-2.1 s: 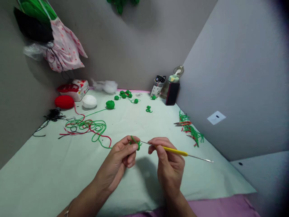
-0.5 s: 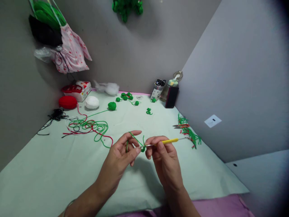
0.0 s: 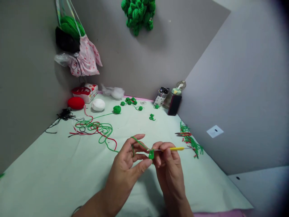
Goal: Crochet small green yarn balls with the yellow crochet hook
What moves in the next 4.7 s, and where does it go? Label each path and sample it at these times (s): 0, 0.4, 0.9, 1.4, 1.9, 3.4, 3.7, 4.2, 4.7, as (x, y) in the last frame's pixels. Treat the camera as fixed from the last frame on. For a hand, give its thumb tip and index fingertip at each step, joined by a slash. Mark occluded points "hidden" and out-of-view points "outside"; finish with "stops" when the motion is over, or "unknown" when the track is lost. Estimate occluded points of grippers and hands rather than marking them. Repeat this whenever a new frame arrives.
yellow crochet hook: (174, 149) (176, 154) (180, 174) (185, 166) (163, 183) (164, 183) (176, 158) (176, 182) (180, 163)
left hand: (152, 157)/(143, 137) (150, 151)/(143, 138) (149, 150)/(143, 137) (151, 151)/(149, 141) (152, 150)/(151, 142) (155, 150)/(153, 141) (154, 151)/(153, 141) (154, 152)/(151, 140) (156, 155)/(154, 145)
right hand: (167, 146)/(161, 150) (164, 150)/(158, 153) (161, 164)/(151, 162) (163, 159)/(157, 156) (152, 161)/(147, 154) (154, 160)/(147, 155) (161, 153)/(156, 154) (156, 165)/(150, 158) (158, 155)/(155, 153)

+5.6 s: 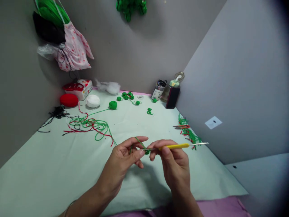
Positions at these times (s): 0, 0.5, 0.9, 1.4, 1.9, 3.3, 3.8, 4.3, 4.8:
yellow crochet hook: (175, 146) (166, 182) (176, 162) (174, 155) (183, 152) (184, 155) (183, 155) (181, 150) (182, 151)
small green crochet piece with working yarn: (147, 151) (146, 149) (147, 151) (145, 150) (141, 148) (143, 149) (143, 150) (146, 152) (145, 152)
left hand: (148, 148)/(148, 139) (148, 146)/(149, 137) (152, 149)/(150, 137) (150, 149)/(150, 139) (146, 144)/(144, 144) (148, 145)/(145, 148) (149, 145)/(145, 147) (150, 149)/(148, 148) (148, 148)/(147, 146)
right hand: (164, 146)/(155, 146) (152, 159)/(144, 153) (154, 154)/(148, 150) (155, 149)/(150, 148) (166, 148)/(159, 147) (164, 149)/(157, 150) (163, 150)/(156, 151) (165, 148)/(158, 150) (166, 149)/(159, 151)

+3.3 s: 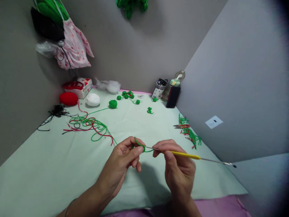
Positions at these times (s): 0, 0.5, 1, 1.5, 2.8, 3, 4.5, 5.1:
yellow crochet hook: (185, 155) (185, 155) (182, 150) (183, 151) (185, 159) (185, 161) (179, 161) (179, 160)
small green crochet piece with working yarn: (143, 148) (144, 149) (146, 152) (145, 151) (146, 151) (146, 151) (148, 153) (146, 149)
left hand: (149, 145)/(145, 147) (149, 145)/(146, 147) (151, 149)/(149, 148) (149, 147)/(148, 146) (150, 149)/(146, 148) (149, 149)/(146, 148) (152, 156)/(144, 132) (150, 148)/(145, 132)
right hand: (165, 149)/(158, 150) (164, 149)/(157, 151) (166, 148)/(159, 150) (167, 148)/(160, 151) (164, 152)/(158, 153) (163, 153)/(156, 153) (159, 154)/(154, 153) (158, 152)/(154, 150)

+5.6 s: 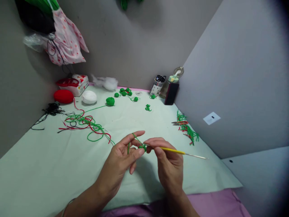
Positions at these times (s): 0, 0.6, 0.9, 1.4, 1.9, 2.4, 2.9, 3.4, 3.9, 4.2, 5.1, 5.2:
yellow crochet hook: (173, 151) (153, 180) (178, 151) (182, 153) (175, 143) (155, 181) (173, 149) (179, 150) (182, 158) (181, 163) (179, 152) (180, 152)
left hand: (148, 146)/(146, 132) (145, 144)/(142, 130) (146, 145)/(143, 132) (144, 141)/(144, 135) (145, 143)/(147, 138) (148, 146)/(145, 132) (149, 147)/(147, 134) (143, 145)/(141, 134) (144, 147)/(143, 136) (142, 147)/(142, 135) (145, 149)/(143, 136) (144, 148)/(143, 135)
right hand: (155, 145)/(150, 145) (144, 156)/(136, 153) (159, 147)/(153, 147) (160, 146)/(155, 145) (162, 143)/(155, 144) (144, 157)/(136, 151) (155, 146)/(150, 146) (163, 147)/(155, 146) (159, 152)/(152, 151) (156, 155)/(150, 152) (163, 150)/(156, 150) (162, 149)/(156, 150)

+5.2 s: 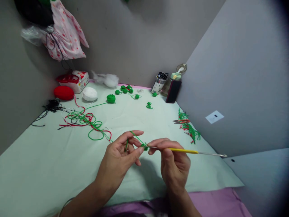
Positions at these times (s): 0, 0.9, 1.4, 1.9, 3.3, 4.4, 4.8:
yellow crochet hook: (183, 151) (179, 161) (181, 154) (179, 147) (176, 143) (174, 157) (175, 150)
left hand: (146, 146)/(144, 133) (146, 147)/(141, 133) (145, 142)/(143, 130) (143, 143)/(143, 131) (151, 147)/(149, 131) (148, 142)/(144, 126) (148, 144)/(146, 129)
right hand: (164, 147)/(158, 148) (154, 152)/(148, 150) (161, 148)/(156, 146) (162, 144)/(157, 145) (166, 141)/(160, 143) (154, 147)/(148, 145) (155, 144)/(151, 144)

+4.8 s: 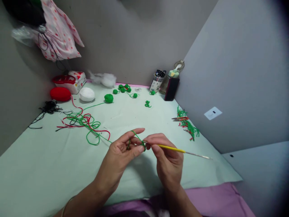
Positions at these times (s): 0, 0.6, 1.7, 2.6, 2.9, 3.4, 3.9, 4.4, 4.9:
yellow crochet hook: (172, 148) (171, 141) (182, 153) (173, 147) (174, 140) (172, 172) (172, 153) (173, 147) (171, 136)
right hand: (152, 143)/(148, 142) (155, 139)/(150, 139) (161, 146)/(154, 144) (153, 143)/(148, 142) (163, 140)/(155, 141) (149, 156)/(141, 150) (152, 146)/(146, 144) (156, 143)/(150, 143) (164, 135)/(158, 138)

